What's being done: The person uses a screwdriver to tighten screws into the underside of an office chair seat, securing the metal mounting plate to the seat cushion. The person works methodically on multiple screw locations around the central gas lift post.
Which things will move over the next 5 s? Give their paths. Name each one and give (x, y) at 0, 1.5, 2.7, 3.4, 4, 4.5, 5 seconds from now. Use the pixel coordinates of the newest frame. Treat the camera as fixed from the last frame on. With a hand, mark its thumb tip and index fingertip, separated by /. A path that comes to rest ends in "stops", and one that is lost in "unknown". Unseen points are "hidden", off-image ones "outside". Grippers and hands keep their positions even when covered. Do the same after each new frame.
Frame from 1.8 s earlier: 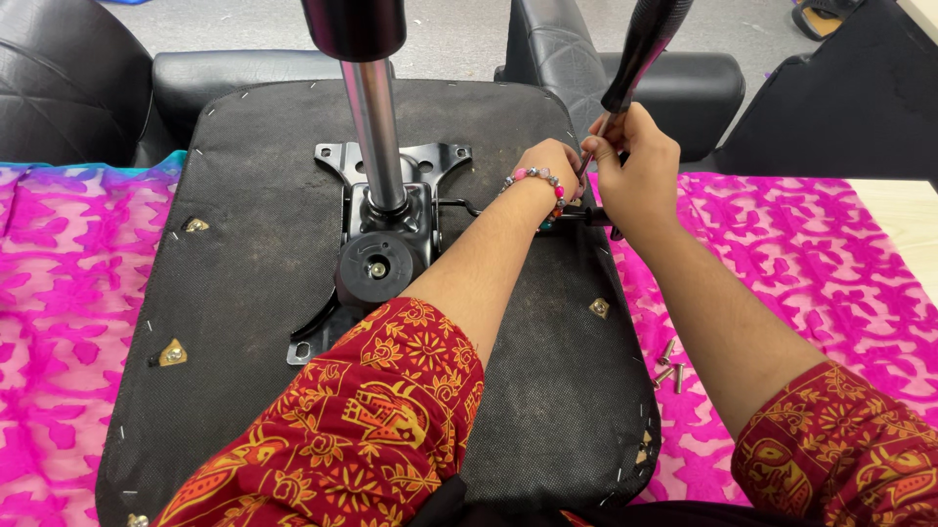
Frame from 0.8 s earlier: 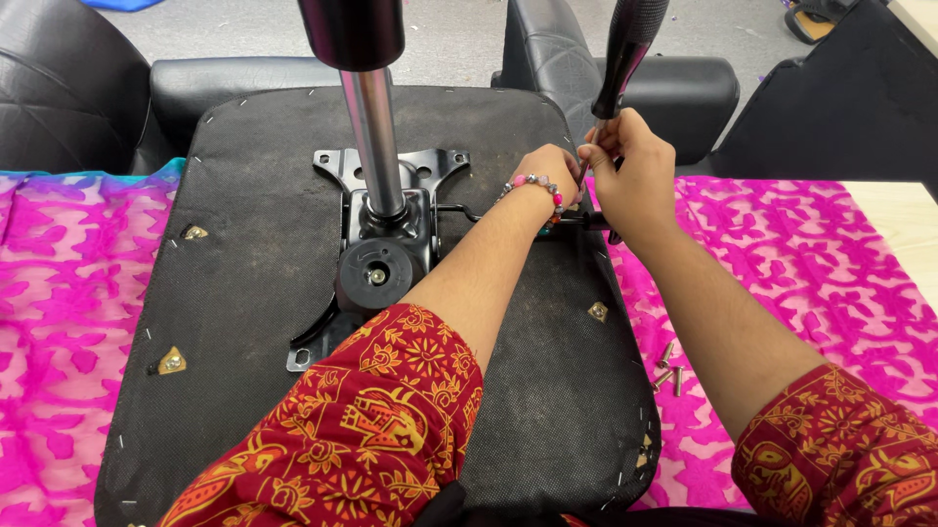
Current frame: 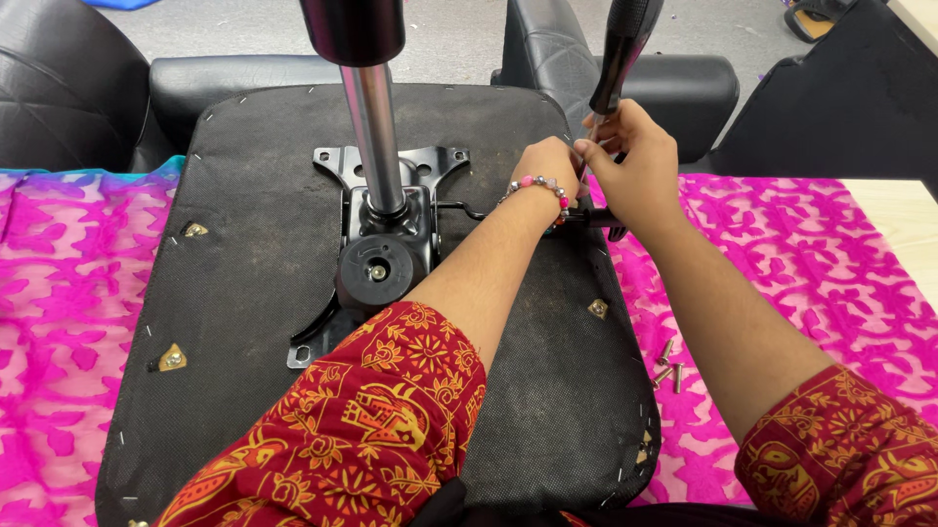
black-handled screwdriver: (608, 88) (628, 97) (628, 99) (609, 103) (629, 99) stops
left hand: (580, 172)/(580, 183) (588, 193)/(583, 179) (589, 191)/(580, 182) (582, 169)/(586, 181) (582, 166)/(583, 178) (584, 181)/(582, 184) (589, 187)/(585, 180)
right hand: (581, 143)/(591, 124) (597, 155)/(598, 145) (589, 155)/(604, 143) (588, 159)/(594, 156) (592, 152)/(587, 145) (583, 155)/(607, 149) (590, 152)/(600, 146)

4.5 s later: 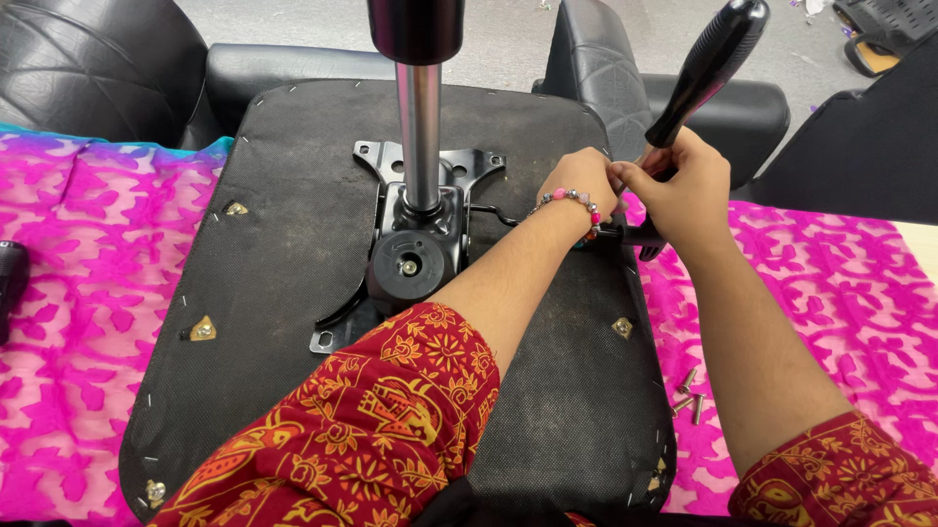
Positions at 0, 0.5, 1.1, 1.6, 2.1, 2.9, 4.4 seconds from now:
right hand: (618, 168)/(644, 164) (626, 165)/(637, 160) (630, 165)/(633, 158) (633, 161)/(626, 149) (619, 165)/(633, 161) stops

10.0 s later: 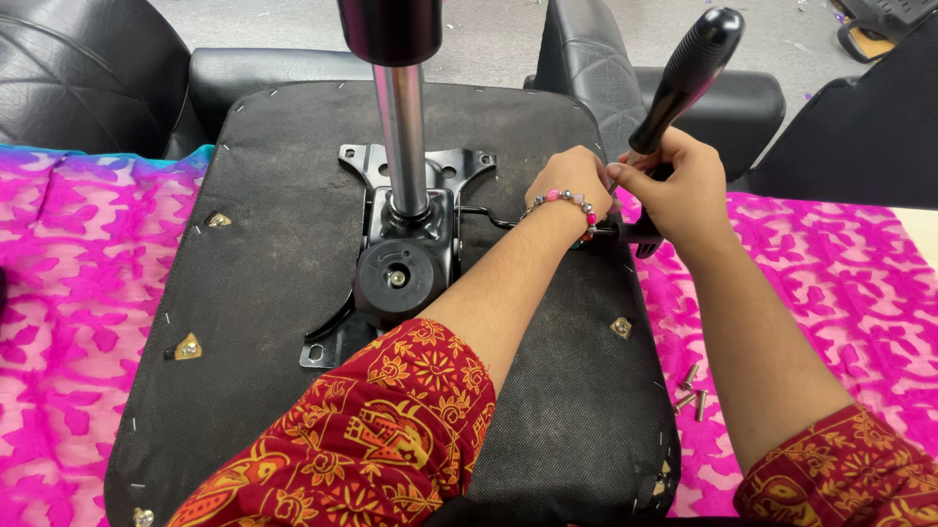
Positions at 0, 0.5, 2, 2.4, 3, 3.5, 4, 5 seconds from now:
left hand: (615, 205)/(604, 198) (613, 199)/(609, 186) (617, 198)/(603, 191) (611, 194)/(604, 185) (604, 181)/(597, 189) stops
right hand: (613, 170)/(631, 161) (619, 165)/(619, 158) (610, 173)/(633, 165) (616, 168)/(619, 161) (613, 171)/(623, 163) (635, 139)/(628, 111) (637, 139)/(654, 121) (634, 158)/(623, 127)

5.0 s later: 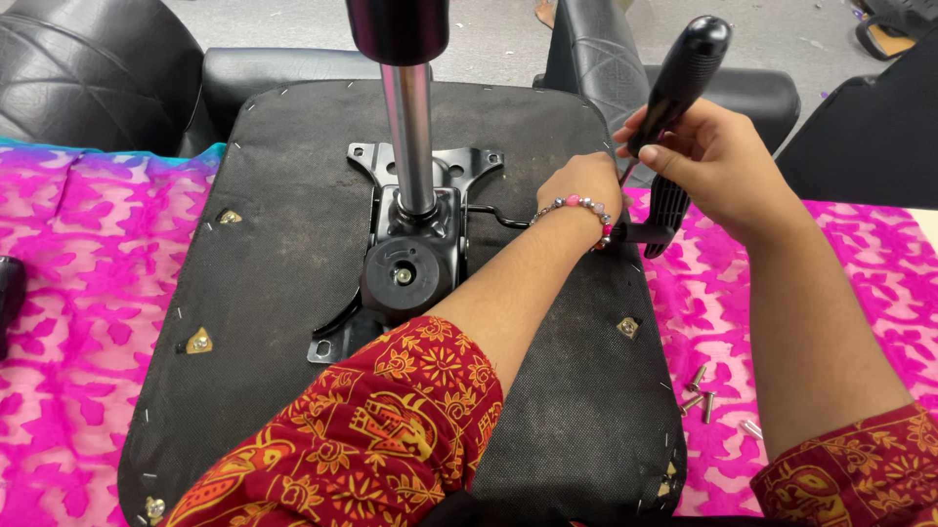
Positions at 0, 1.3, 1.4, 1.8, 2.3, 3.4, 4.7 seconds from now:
black-handled screwdriver: (655, 123) (665, 113) (654, 113) (660, 121) (658, 127) (687, 117) (680, 122)
right hand: (640, 155)/(629, 124) (630, 143)/(658, 107) (630, 149)/(639, 106) (639, 154)/(644, 122) (630, 151)/(655, 134) (650, 103)/(648, 144) (642, 132)/(647, 132)

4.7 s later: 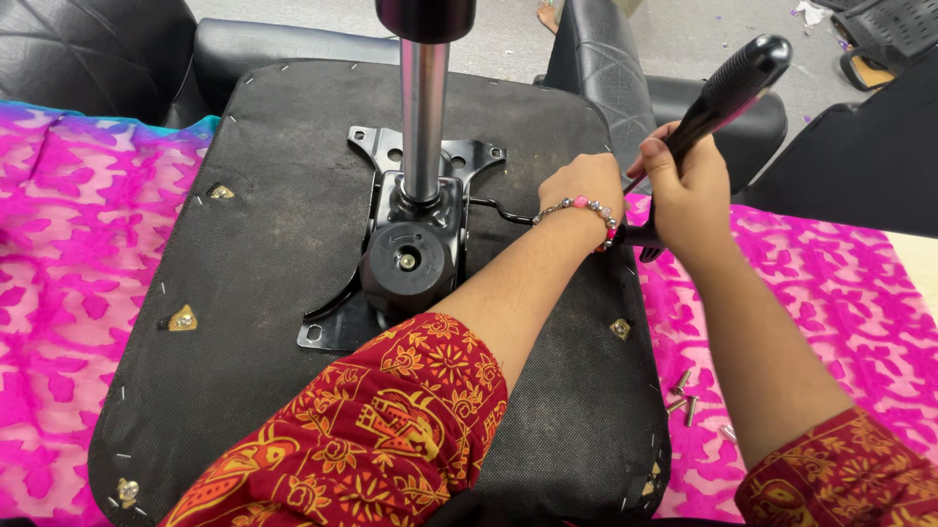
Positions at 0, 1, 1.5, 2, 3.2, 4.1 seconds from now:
black-handled screwdriver: (686, 132) (669, 127) (671, 125) (673, 132) (666, 348) (621, 403)
left hand: (603, 188)/(604, 187) (603, 189)/(601, 186) (603, 190)/(602, 190) (616, 186)/(621, 191) (625, 376)/(627, 320) (548, 418)/(557, 361)
right hand: (648, 139)/(652, 139) (658, 143)/(650, 134) (646, 139)/(663, 149) (642, 139)/(669, 138) (640, 337)/(659, 287) (584, 389)/(605, 340)

